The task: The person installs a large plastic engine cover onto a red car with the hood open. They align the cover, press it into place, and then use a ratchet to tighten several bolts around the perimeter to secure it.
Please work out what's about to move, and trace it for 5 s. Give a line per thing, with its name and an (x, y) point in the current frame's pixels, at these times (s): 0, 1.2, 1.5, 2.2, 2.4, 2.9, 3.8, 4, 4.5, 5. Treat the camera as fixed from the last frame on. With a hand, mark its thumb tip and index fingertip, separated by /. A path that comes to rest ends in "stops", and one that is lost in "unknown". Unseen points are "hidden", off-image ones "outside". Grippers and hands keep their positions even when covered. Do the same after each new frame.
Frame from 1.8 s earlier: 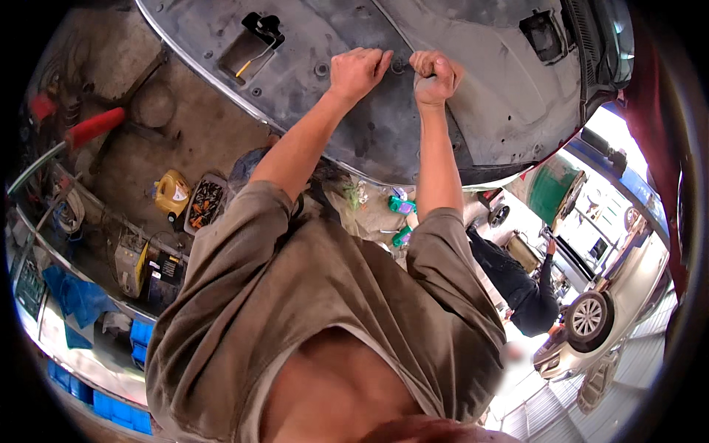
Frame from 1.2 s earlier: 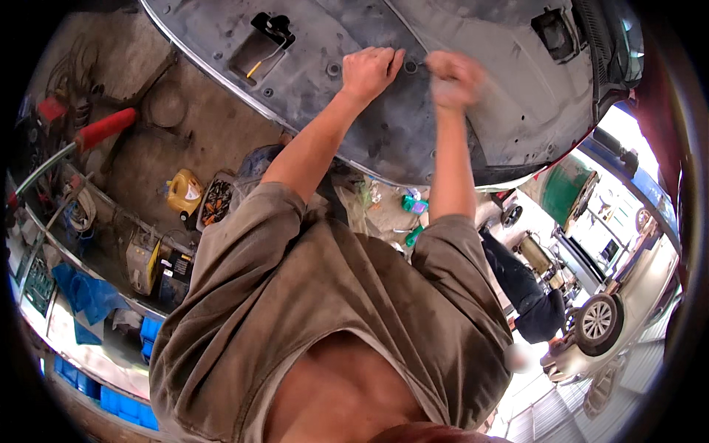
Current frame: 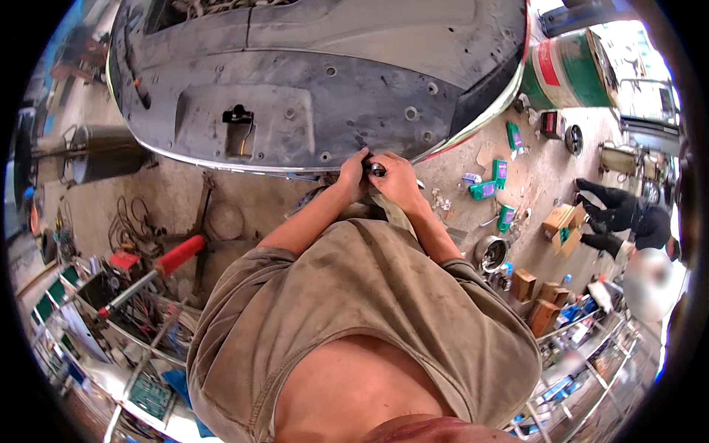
black-handled metal hand tool: (377, 169) (448, 144) (448, 114) (439, 87) (442, 88) (447, 88) (428, 132) (419, 131) (413, 128) (440, 91)
small black plastic fasteners: (367, 165) (426, 135) hidden hidden hidden hidden (409, 120) (405, 118) (399, 120) hidden
left hand: (363, 148)/(376, 153) (425, 119)/(431, 131) (409, 104)/(414, 119) (412, 93)/(419, 79) (412, 96)/(419, 79) (416, 85)/(416, 81) (408, 110)/(422, 107) (405, 110)/(420, 106) (401, 112)/(412, 113) (417, 107)/(419, 100)
right hand: (372, 172)/(372, 159) (438, 140)/(440, 130) (438, 112)/(439, 107) (434, 95)/(441, 89) (433, 95)/(447, 89) (435, 91)/(448, 88) (417, 135)/(420, 123) (411, 135)/(412, 122) (408, 128)/(412, 121) (428, 94)/(436, 90)

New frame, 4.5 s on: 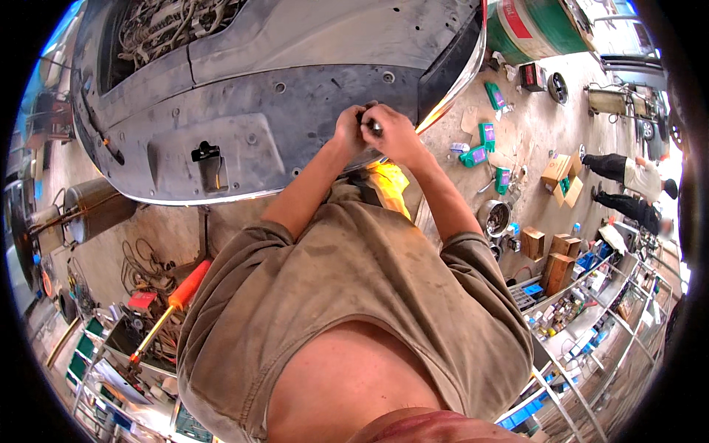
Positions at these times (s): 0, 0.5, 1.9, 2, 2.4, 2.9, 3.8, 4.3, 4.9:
black-handled metal hand tool: (374, 126) (399, 77) (404, 70) (419, 65) (439, 66) (419, 70) (532, 39) (557, 56) (546, 10)
left hand: (362, 109)/(373, 107) (377, 100)/(378, 91) (377, 91)/(378, 76) (377, 91)/(379, 76) (384, 87)/(385, 77) (385, 76)/(379, 74) (377, 79)/(371, 77) (363, 88)/(357, 85) (359, 98)/(347, 98)
right hand: (369, 127)/(371, 119) (386, 83)/(395, 77) (387, 74)/(405, 73) (398, 61)/(413, 67) (424, 49)/(426, 69) (410, 54)/(405, 69) (555, 29)/(548, 38) (578, 51)/(573, 54) (565, 5)/(560, 6)

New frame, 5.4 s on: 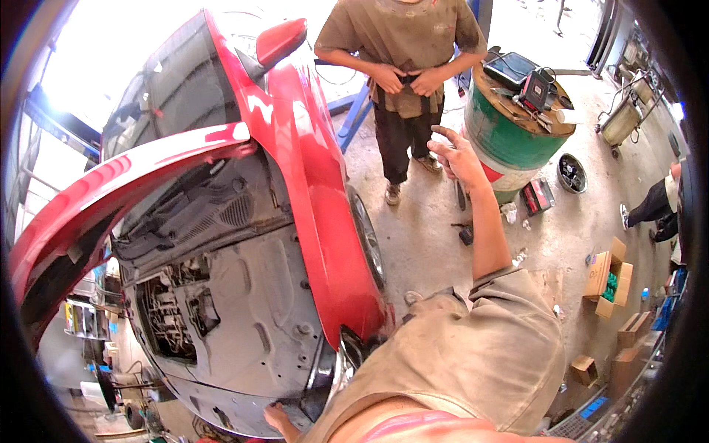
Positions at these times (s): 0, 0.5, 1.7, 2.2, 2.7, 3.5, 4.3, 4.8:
black-handled metal hand tool: (459, 186) (428, 167) hidden hidden hidden (289, 415) (262, 410) (261, 411)
right hand: (433, 144)/(434, 130) (416, 177)/(421, 156) (461, 285)/(467, 286) (444, 305)/(446, 305) (426, 315)/(431, 316) (287, 419)/(290, 415) (252, 408)/(262, 407) (253, 409)/(259, 408)

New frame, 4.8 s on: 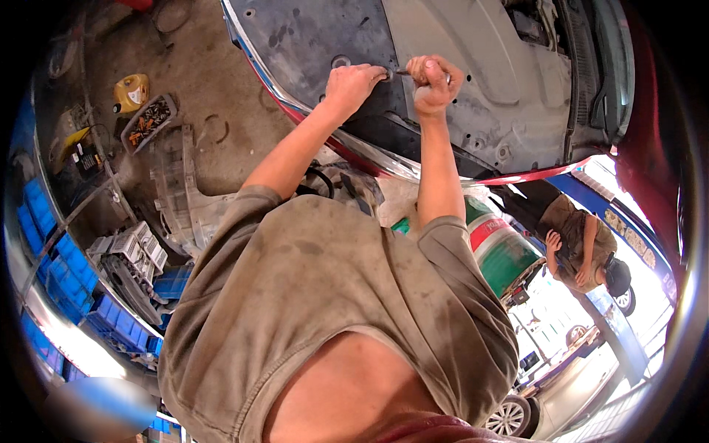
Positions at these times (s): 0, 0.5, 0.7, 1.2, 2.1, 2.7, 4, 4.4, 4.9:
black-handled metal hand tool: (419, 74) (415, 75) (410, 76) (415, 76) (421, 78) (456, 69) (414, 161) (413, 172) (423, 187)
small black plastic fasteners: hidden hidden hidden hidden hidden hidden hidden (401, 151) (401, 166)
left hand: (384, 77)/(382, 73) (380, 77)/(380, 71) (377, 70)/(377, 63) (380, 71)/(379, 65) (379, 69)/(378, 64) (393, 61)/(393, 56) (409, 130)/(413, 149) (409, 135)/(415, 156) (414, 156)/(419, 170)
right hand: (426, 62)/(419, 68) (421, 67)/(418, 61) (420, 67)/(415, 63) (432, 68)/(419, 72) (440, 73)/(429, 75) (442, 73)/(432, 65) (407, 158)/(414, 155) (405, 165)/(413, 163) (414, 180)/(420, 174)

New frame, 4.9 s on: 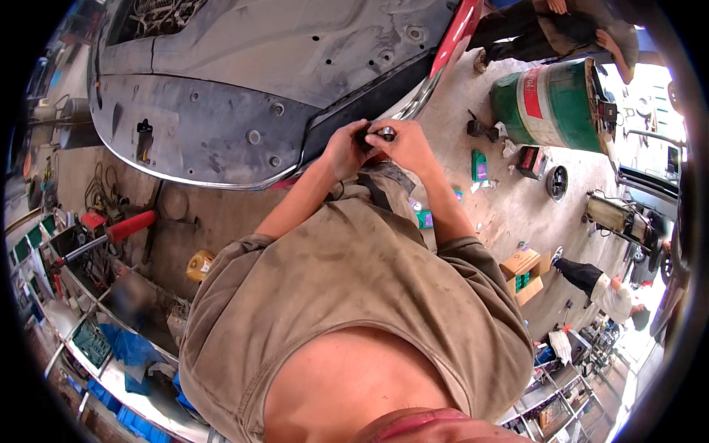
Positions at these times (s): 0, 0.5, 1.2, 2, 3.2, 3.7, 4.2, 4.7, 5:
black-handled metal hand tool: (385, 134) (403, 110) (417, 81) outside (443, 42) (456, 49) (390, 72) (401, 65) (395, 66)
large gray plastic engine cover: (294, 33) (294, 33) (294, 33) outside outside (323, 16) (311, 27) (293, 13) (293, 13)
left hand: (362, 122)/(377, 126) (361, 98)/(358, 119) outside outside outside outside outside (341, 18)/(334, 12) (377, 72)/(376, 48)
right hand: (371, 139)/(374, 129) (387, 109)/(388, 104) (402, 75)/(403, 75) outside (426, 35)/(431, 39) (436, 40)/(438, 43) (383, 67)/(387, 62) (394, 60)/(397, 55) (391, 66)/(392, 57)

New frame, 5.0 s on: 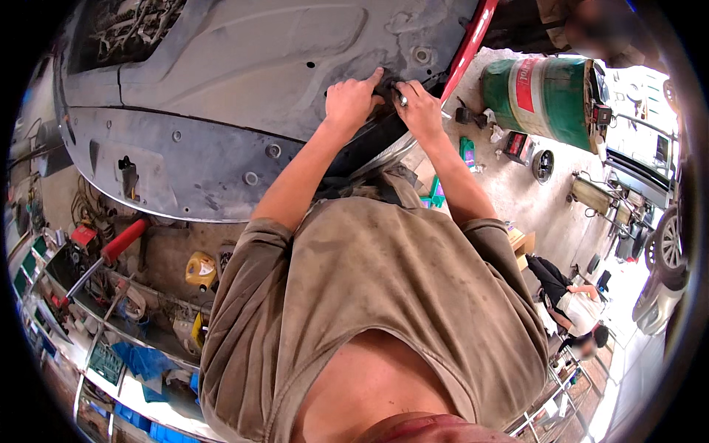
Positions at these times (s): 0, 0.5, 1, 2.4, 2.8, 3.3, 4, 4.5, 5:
black-handled metal hand tool: (400, 96) (395, 96) (401, 101) (407, 138) (364, 132) (399, 86) (406, 117) (410, 139) (454, 103)
left hand: (379, 102)/(379, 72) (382, 100)/(382, 70) (381, 96)/(382, 68) (347, 105)/(369, 107) (344, 106)/(362, 109) (345, 96)/(357, 107) (378, 87)/(378, 76) (373, 96)/(388, 78) (373, 89)/(378, 73)
right hand: (395, 95)/(397, 85) (395, 96)/(395, 86) (399, 100)/(396, 86) (363, 141)/(357, 128) (356, 138)/(353, 127) (393, 87)/(397, 82) (384, 79)/(393, 74) (402, 131)/(398, 129) (463, 86)/(450, 104)

